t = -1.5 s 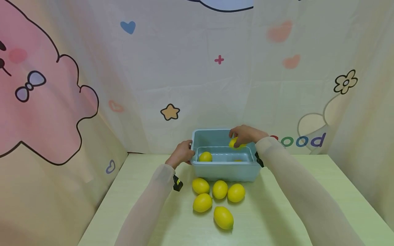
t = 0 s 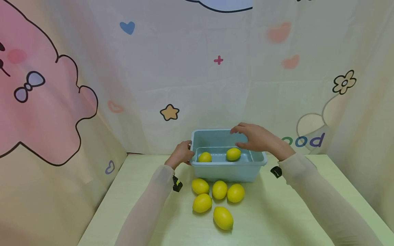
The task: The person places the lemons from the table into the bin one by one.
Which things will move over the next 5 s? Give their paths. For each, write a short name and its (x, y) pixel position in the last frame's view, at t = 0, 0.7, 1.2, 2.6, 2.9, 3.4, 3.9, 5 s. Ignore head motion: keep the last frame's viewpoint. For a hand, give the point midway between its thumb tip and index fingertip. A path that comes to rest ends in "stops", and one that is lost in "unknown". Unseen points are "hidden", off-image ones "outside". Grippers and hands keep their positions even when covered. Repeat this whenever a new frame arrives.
right hand: (233, 139) (235, 153) (233, 172) (231, 192) (230, 191) (229, 189) (228, 192) (227, 194)

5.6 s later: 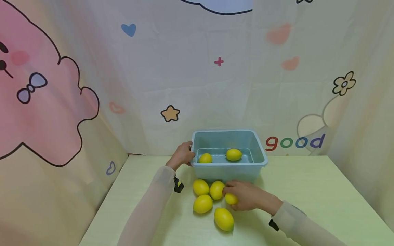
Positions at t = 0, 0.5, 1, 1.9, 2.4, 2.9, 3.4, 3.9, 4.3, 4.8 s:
yellow lemon: (233, 197) (236, 193) (237, 182) (235, 160) (231, 148) (229, 139) (228, 135) (225, 132) (223, 132) (222, 135)
right hand: (228, 195) (230, 192) (231, 181) (229, 161) (226, 149) (224, 140) (224, 138) (222, 136) (220, 136) (219, 138)

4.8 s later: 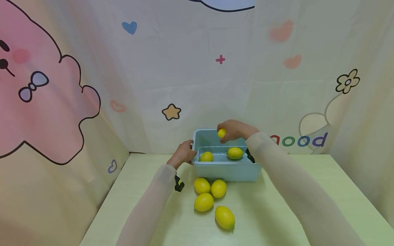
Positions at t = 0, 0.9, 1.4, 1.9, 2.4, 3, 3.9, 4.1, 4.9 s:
yellow lemon: (223, 133) (221, 160) hidden hidden hidden hidden hidden hidden hidden
right hand: (220, 137) (218, 137) (218, 135) (218, 135) (220, 142) (227, 153) (257, 136) (259, 137) (260, 142)

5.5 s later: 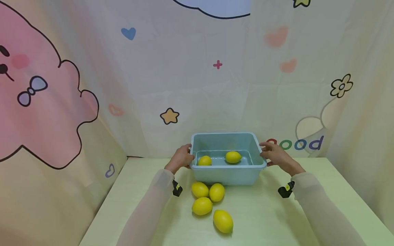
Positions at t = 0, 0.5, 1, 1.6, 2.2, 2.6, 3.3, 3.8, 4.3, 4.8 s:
yellow lemon: (223, 221) (223, 221) (223, 221) (223, 221) (223, 221) (223, 221) (223, 221) (224, 223) (222, 233) (221, 234)
left hand: (197, 150) (197, 151) (196, 148) (196, 151) (205, 164) (218, 183) (230, 217) (230, 223) (228, 231) (227, 232)

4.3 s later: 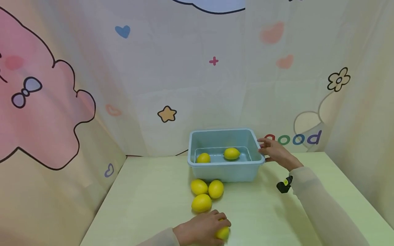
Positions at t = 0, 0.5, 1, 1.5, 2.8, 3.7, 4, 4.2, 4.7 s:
yellow lemon: (221, 230) (220, 230) (216, 221) (212, 206) (203, 161) (211, 141) (211, 139) (210, 139) (210, 143)
left hand: (227, 227) (226, 228) (221, 219) (217, 204) (209, 161) (216, 143) stops

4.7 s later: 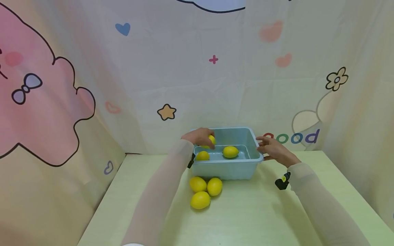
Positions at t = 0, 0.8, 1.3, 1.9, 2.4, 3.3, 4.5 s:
yellow lemon: (209, 141) (215, 142) (217, 142) (216, 156) stops
left hand: (216, 142) (222, 141) (224, 142) (224, 143) (226, 139) (228, 145) (222, 175)

